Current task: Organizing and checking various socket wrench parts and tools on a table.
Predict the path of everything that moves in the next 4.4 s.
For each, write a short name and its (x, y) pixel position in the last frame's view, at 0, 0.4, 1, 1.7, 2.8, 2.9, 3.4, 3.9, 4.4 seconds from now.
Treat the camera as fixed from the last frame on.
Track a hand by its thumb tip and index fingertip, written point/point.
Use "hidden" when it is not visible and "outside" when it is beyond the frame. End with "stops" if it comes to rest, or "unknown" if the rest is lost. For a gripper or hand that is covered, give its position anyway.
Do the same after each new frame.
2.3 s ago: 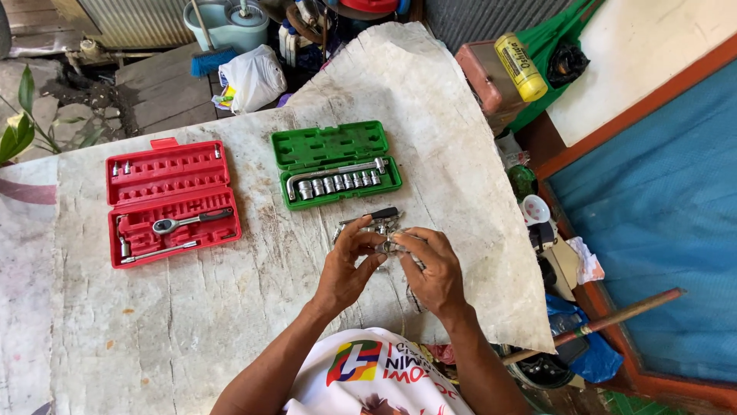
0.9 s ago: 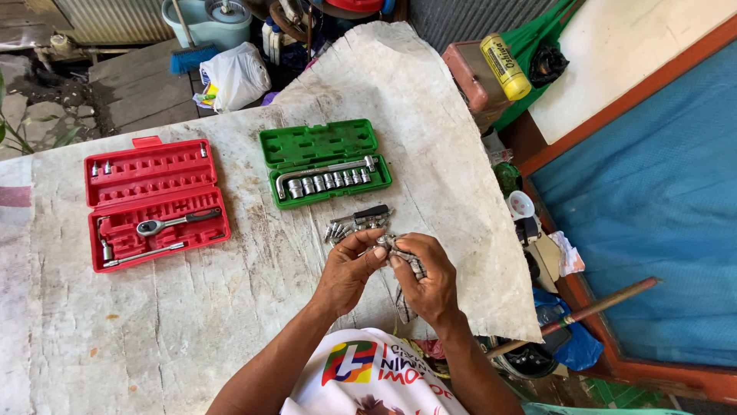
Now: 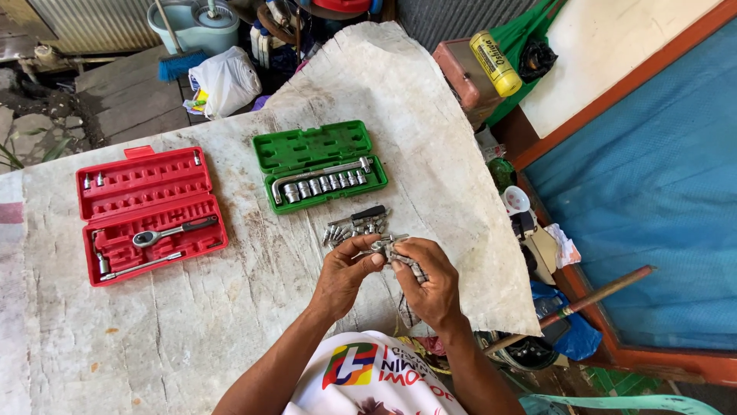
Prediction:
short chrome socket: (380, 247) (382, 248) (385, 256) (378, 251) (375, 258) (376, 258) (376, 258) (378, 256) (372, 260)
left hand: (378, 260)/(379, 240) (381, 261)/(381, 240) (384, 269)/(384, 249) (376, 263)/(377, 241) (376, 271)/(373, 248) (375, 270)/(372, 248) (372, 270)/(375, 250) (372, 267)/(375, 244) (373, 274)/(373, 255)
right hand: (398, 263)/(400, 246) (397, 263)/(398, 246) (397, 267)/(396, 251) (394, 264)/(394, 247) (392, 268)/(391, 253) (388, 270)/(387, 254) (393, 270)/(391, 254) (396, 267)/(397, 249) (385, 270)/(382, 255)

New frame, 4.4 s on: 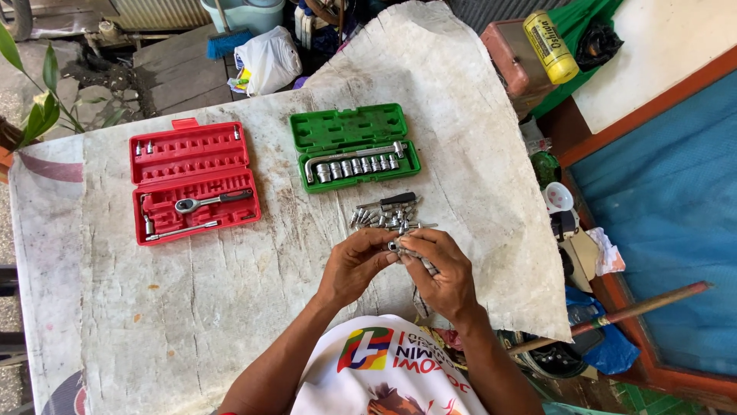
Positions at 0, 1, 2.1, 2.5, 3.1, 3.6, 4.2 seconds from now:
striped cloth rag: (426, 264) (427, 259) (432, 258) (430, 257) (439, 255) (440, 255) (434, 254)
short chrome socket: (394, 246) (395, 243) (398, 236) (398, 236) (410, 242) (411, 241) (405, 234)
left hand: (394, 260)/(395, 240) (393, 255)/(395, 236) (390, 243)/(394, 228) (390, 241)/(397, 225) (407, 255)/(408, 239) (406, 247)/(410, 237) (402, 246)/(397, 234)
right hand: (406, 257)/(404, 241) (408, 254)/(407, 237) (415, 253)/(417, 235) (414, 251)/(416, 233) (422, 252)/(425, 233) (424, 250)/(428, 236) (417, 248)/(420, 233)

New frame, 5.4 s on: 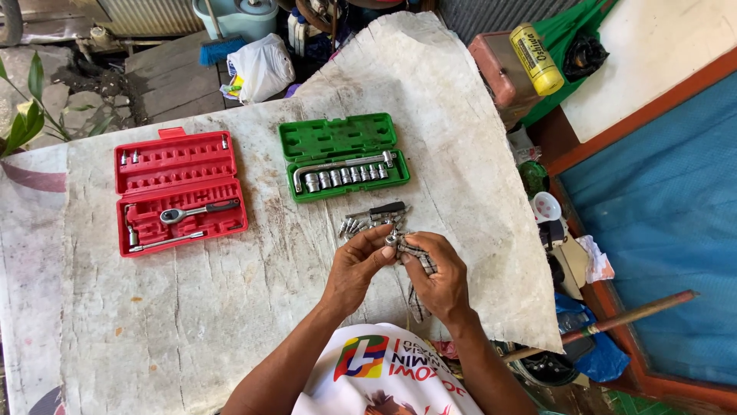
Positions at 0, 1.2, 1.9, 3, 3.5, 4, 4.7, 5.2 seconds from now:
left hand: (389, 252)/(392, 230) (390, 259)/(393, 235) (380, 250)/(383, 229) (380, 255)/(382, 237) (377, 249)/(381, 233) (376, 249)/(379, 231) (384, 263)/(376, 228) (376, 258)/(366, 223)
right hand: (408, 257)/(412, 239) (405, 262)/(404, 246) (404, 263)/(403, 246) (396, 262)/(395, 244) (395, 266)/(393, 249) (400, 262)/(401, 245) (394, 266)/(391, 249) (398, 257)/(398, 239)

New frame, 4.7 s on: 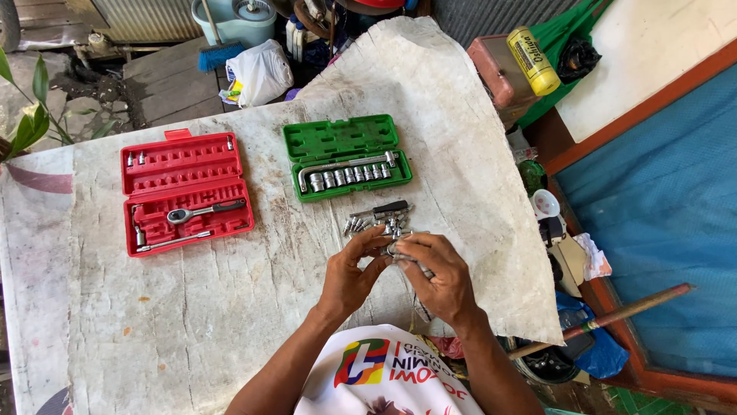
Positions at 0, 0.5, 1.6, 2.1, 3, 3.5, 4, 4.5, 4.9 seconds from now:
striped cloth rag: (420, 267) (422, 261) (419, 263) (418, 262) (401, 260) (379, 268) (386, 266) (414, 272) (411, 266)
short chrome socket: (390, 248) (388, 244) (387, 242) (391, 247) (373, 237) (354, 245) (361, 245) (388, 251) (384, 253)
left hand: (390, 262)/(383, 227) (384, 256)/(373, 222) (380, 248)/(383, 235) (388, 259)/(385, 247) (370, 247)/(373, 233) (349, 249)/(354, 237) (354, 252)/(359, 240) (383, 262)/(381, 247) (376, 264)/(372, 255)
right hand: (402, 264)/(399, 247) (406, 255)/(406, 237) (401, 258)/(402, 239) (401, 255)/(404, 238) (385, 253)/(388, 235) (364, 261)/(365, 244) (370, 260)/(371, 242) (402, 258)/(403, 240) (398, 260)/(398, 244)

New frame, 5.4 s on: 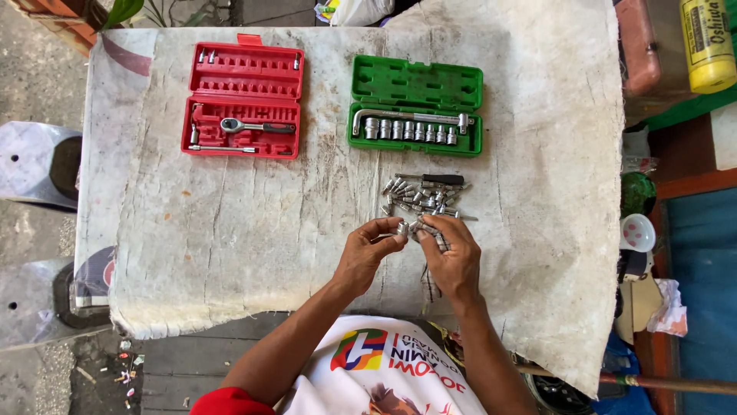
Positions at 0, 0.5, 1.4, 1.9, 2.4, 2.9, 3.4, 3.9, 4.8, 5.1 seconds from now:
striped cloth rag: (433, 247) (417, 221) (436, 219) (436, 219) (436, 219) (436, 219) (436, 219) (436, 219) (436, 219) (450, 225)
short chrome socket: (402, 229) (359, 195) (266, 118) (231, 84) (233, 86) (235, 85) (233, 83) (229, 89) stops
left hand: (399, 239)/(400, 224) (364, 211)/(369, 198) (280, 147)/(281, 133) (247, 127)/(246, 102) (245, 127)/(248, 104) (246, 122)/(247, 102) (247, 122)/(248, 103) (247, 121)/(246, 105) (365, 191)/(370, 176) (395, 205)/(401, 190)
right hand: (424, 233)/(428, 216) (401, 212)/(413, 192) (294, 153)/(298, 142) (260, 122)/(260, 108) (260, 123)/(264, 108) (257, 123)/(264, 111) (254, 122)/(264, 107) (261, 120)/(269, 108) (383, 189)/(388, 173) (412, 210)/(425, 188)

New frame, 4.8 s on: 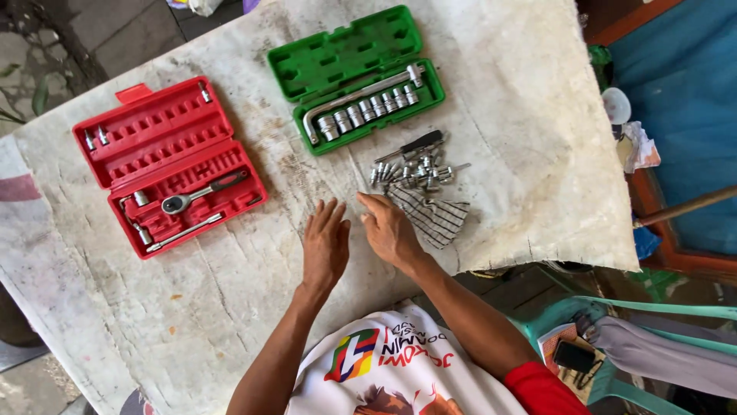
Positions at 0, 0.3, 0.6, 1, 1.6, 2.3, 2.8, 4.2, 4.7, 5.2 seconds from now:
striped cloth rag: (432, 217) (448, 217) (452, 216) (454, 203) (468, 201) (448, 201) (451, 203) (524, 233) (542, 243) (564, 243)
small chrome socket: hidden hidden hidden hidden hidden hidden hidden (473, 213) (497, 224) (515, 226)
left hand: (347, 224)/(342, 205) (382, 221)/(380, 202) (391, 221)/(390, 199) (388, 211)/(382, 196) (395, 207)/(390, 202) (401, 170)/(399, 156) (400, 170)/(402, 155) (464, 217)/(458, 191) (492, 235)/(479, 189) (513, 238)/(492, 180)
right hand: (366, 215)/(361, 195) (402, 218)/(405, 192) (405, 219)/(407, 189) (454, 198)/(457, 174) (474, 190)/(479, 171) (445, 200)/(456, 175) (447, 198)/(458, 174) (506, 223)/(512, 204) (516, 233)/(524, 215) (535, 229)/(548, 214)

